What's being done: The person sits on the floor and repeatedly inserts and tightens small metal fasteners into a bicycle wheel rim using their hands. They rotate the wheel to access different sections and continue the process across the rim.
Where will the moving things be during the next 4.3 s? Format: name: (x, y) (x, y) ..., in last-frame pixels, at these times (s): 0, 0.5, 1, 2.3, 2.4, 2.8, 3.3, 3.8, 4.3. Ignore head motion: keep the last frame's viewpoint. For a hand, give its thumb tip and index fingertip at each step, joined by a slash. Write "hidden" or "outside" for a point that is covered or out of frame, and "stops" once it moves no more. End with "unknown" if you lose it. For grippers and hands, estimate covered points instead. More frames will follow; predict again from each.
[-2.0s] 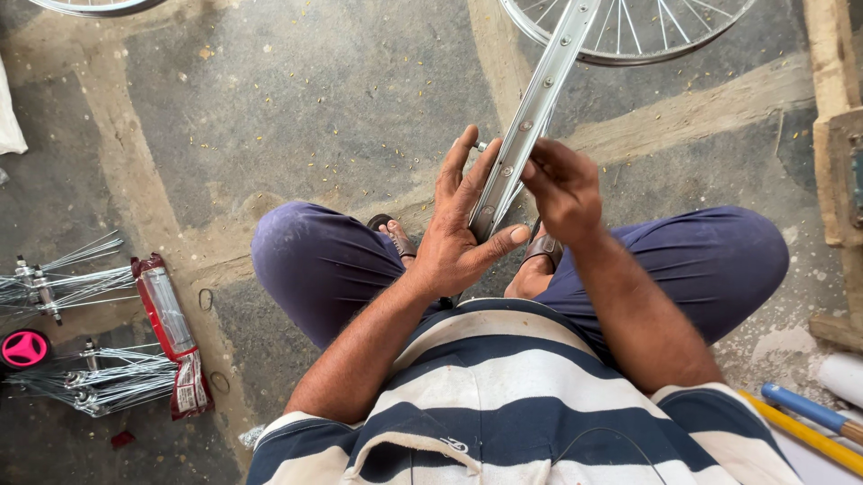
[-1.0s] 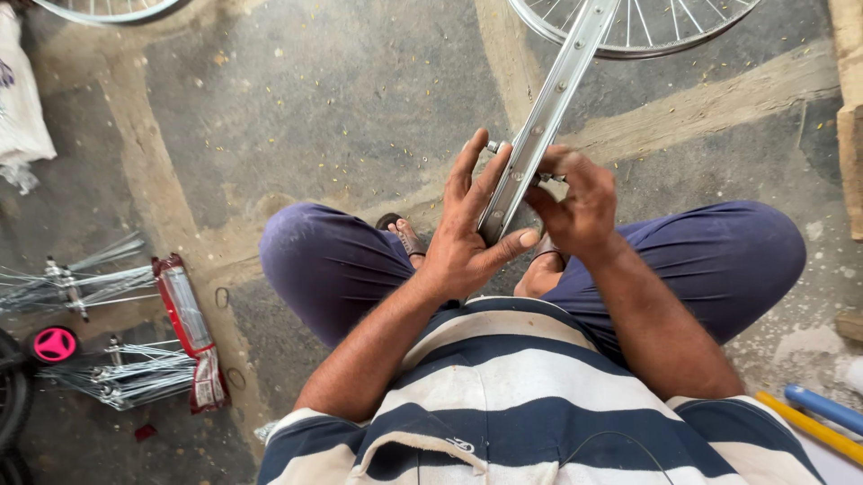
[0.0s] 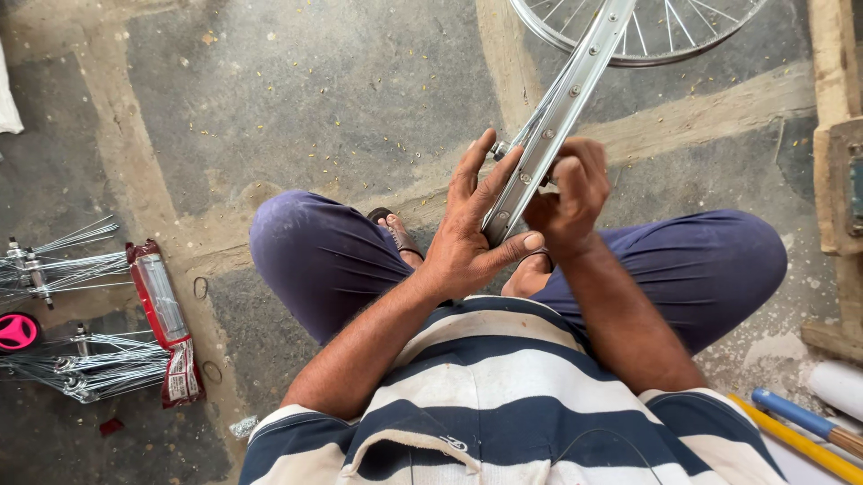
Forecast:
silver spoked bicycle wheel: (554, 121) (558, 124) (558, 111) (551, 116) (558, 114) (536, 125) (555, 112) (559, 122) (566, 119)
small metal spoke key: (549, 182) (556, 186) (545, 179) (541, 183) (540, 181) (536, 183) (531, 186) hidden hidden
left hand: (539, 247)/(516, 156) (542, 247)/(518, 156) (545, 239)/(511, 129) (537, 242)/(495, 146) (539, 244)/(496, 149) (524, 235)/(467, 147) (534, 239)/(485, 147) (541, 245)/(493, 148) (542, 248)/(495, 150)
right hand: (517, 175)/(544, 172) (528, 190)/(527, 152) (530, 186)/(540, 159) (532, 188)/(542, 172) (533, 184)/(545, 162) (485, 174)/(483, 151) (506, 169)/(528, 158) (537, 190)/(528, 150) (513, 168)/(522, 141)

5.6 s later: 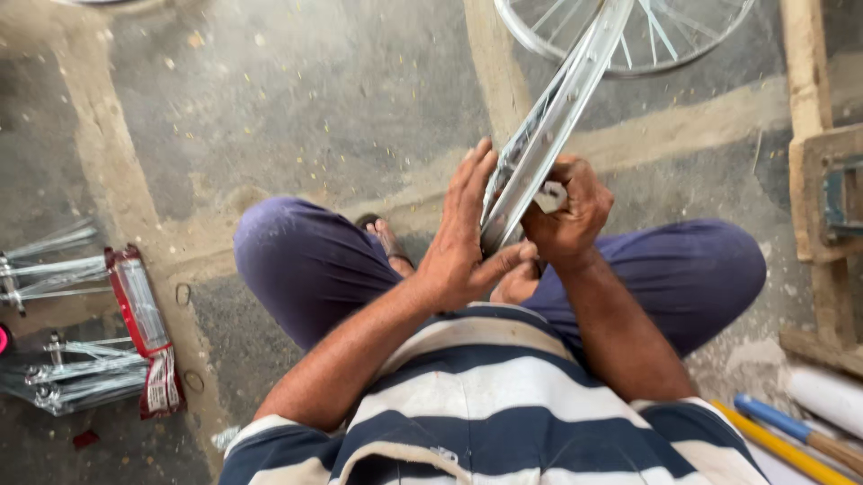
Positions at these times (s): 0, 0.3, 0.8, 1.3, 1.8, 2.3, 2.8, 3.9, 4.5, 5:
silver spoked bicycle wheel: (552, 128) (561, 126) (552, 126) (551, 126) (554, 128) (548, 124) (553, 118) (562, 133) (550, 156) (555, 161)
small metal spoke key: (550, 197) (550, 190) (550, 178) (548, 181) (549, 186) (547, 181) (545, 177) (552, 187) (561, 193) (569, 198)
left hand: (533, 253)/(488, 156) (536, 255)/(493, 156) (529, 251)/(486, 155) (530, 249)/(485, 153) (530, 248)/(487, 152) (527, 248)/(484, 152) (533, 243)/(489, 141) (518, 250)/(501, 158) (518, 171)/(544, 166) (523, 176)/(548, 177)
right hand: (513, 186)/(529, 164) (502, 177)/(511, 151) (517, 197)/(526, 147) (527, 182)/(521, 161) (502, 178)/(536, 164) (535, 184)/(516, 152) (518, 182)/(532, 163) (506, 161)/(537, 163) (551, 197)/(549, 168) (525, 175)/(549, 166)

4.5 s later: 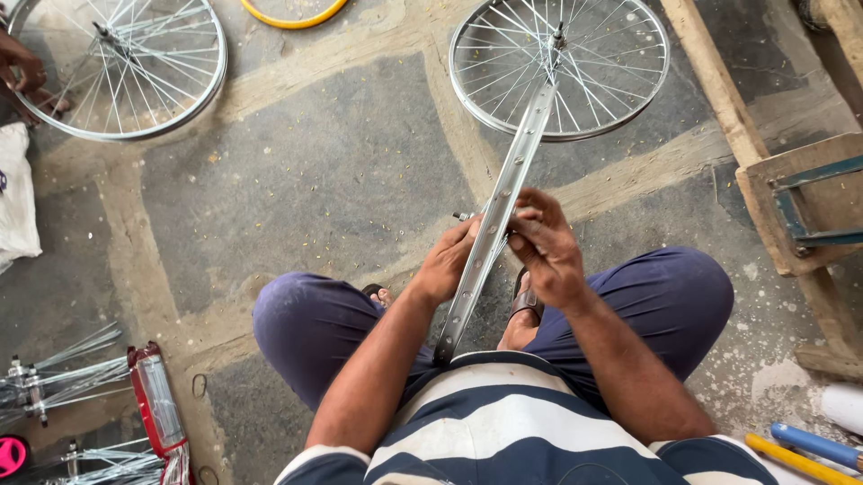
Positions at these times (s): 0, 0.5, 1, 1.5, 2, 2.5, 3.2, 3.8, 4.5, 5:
silver spoked bicycle wheel: (500, 209) (504, 212) (512, 202) (519, 200) (514, 199) (507, 203) (525, 207) (520, 210) (517, 201) (513, 201)
small metal spoke key: (511, 236) (518, 239) (524, 238) (534, 241) (523, 241) (518, 237) (539, 240) (536, 242) (530, 235) (523, 235)
left hand: (477, 225)/(501, 219) (482, 228)/(504, 227) (488, 224)/(512, 224) (501, 231)/(523, 227) (484, 239)/(507, 227) (480, 224)/(501, 217) (497, 226)/(526, 232) (447, 213)/(524, 214) (481, 238)/(508, 225) (482, 228)/(508, 230)
right hand: (505, 241)/(497, 218) (479, 226)/(496, 215) (478, 234)/(498, 214) (508, 255)/(497, 219) (490, 243)/(496, 216) (470, 232)/(500, 223) (515, 264)/(494, 217) (508, 259)/(496, 228) (483, 242)/(501, 208) (494, 248)/(481, 214)

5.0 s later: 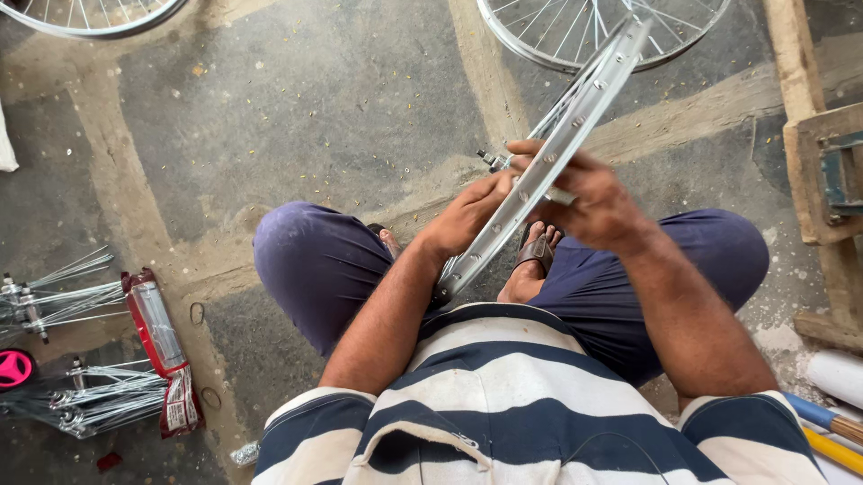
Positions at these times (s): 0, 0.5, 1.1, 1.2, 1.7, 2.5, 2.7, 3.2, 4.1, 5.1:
silver spoked bicycle wheel: (550, 156) (547, 147) (533, 156) (536, 149) (533, 146) (544, 138) (541, 137) (549, 132) (542, 129) (546, 137)
small metal spoke key: (560, 197) (544, 200) (539, 194) (538, 193) (536, 195) (533, 197) (532, 198) hidden hidden (542, 197)
left hand: (511, 185)/(538, 188) (508, 178)/(524, 171) (552, 201)/(537, 96) (535, 213)/(522, 111) (525, 238)/(489, 150) (531, 252)/(503, 167) stops
right hand: (525, 208)/(515, 169) (501, 179)/(526, 167) (541, 193)/(535, 174) (547, 192)/(545, 175) (529, 181)/(516, 160) (530, 202)/(505, 173) (513, 202)/(523, 172) (500, 197)/(500, 173) (525, 195)/(509, 172) (514, 201)/(518, 170)

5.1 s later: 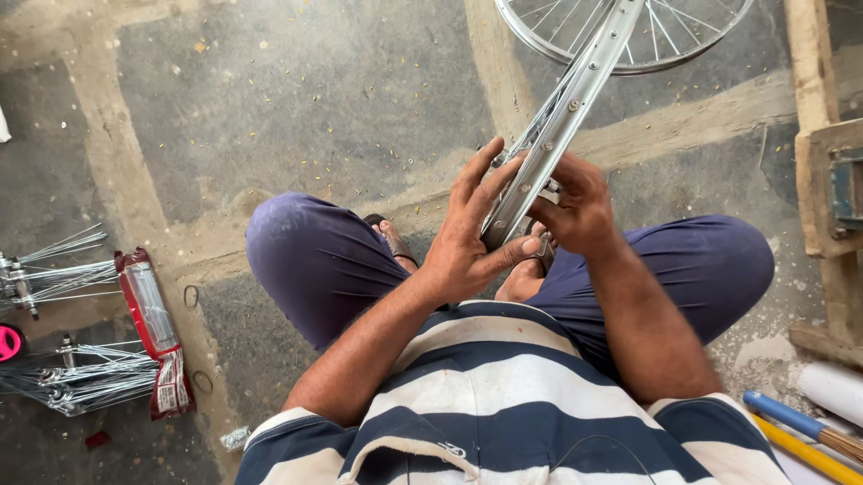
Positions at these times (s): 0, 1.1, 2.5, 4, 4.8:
small metal spoke key: (550, 190) (545, 187) hidden (547, 169) (534, 176)
left hand: (536, 245)/(513, 158) (533, 243)/(509, 158) (537, 245)/(510, 159) (530, 211)/(507, 119) (538, 225)/(493, 130)
right hand: (521, 193)/(527, 160) (518, 189)/(527, 173) (505, 187)/(539, 171) (534, 170)/(538, 144) (528, 180)/(540, 160)

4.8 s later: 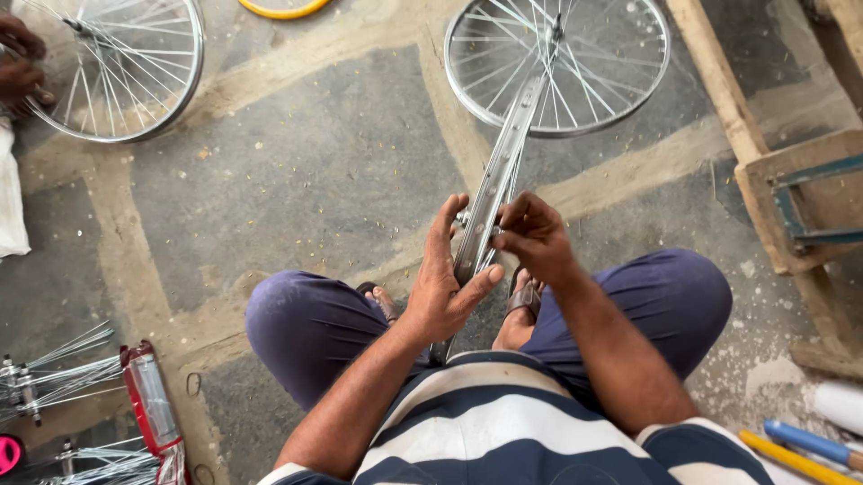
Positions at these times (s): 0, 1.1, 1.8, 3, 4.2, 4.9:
small metal spoke key: (498, 233) (511, 227) (494, 213) (510, 232) hidden (501, 241)
left hand: (499, 274)/(451, 199) (502, 273)/(455, 199) (491, 262)/(457, 196) (504, 279)/(456, 199) (508, 275)/(473, 198) (509, 283)/(474, 206)
right hand: (493, 237)/(501, 219) (499, 233)/(510, 220) (484, 229)/(498, 210) (473, 226)/(491, 211) (470, 226)/(474, 201) (482, 237)/(496, 228)

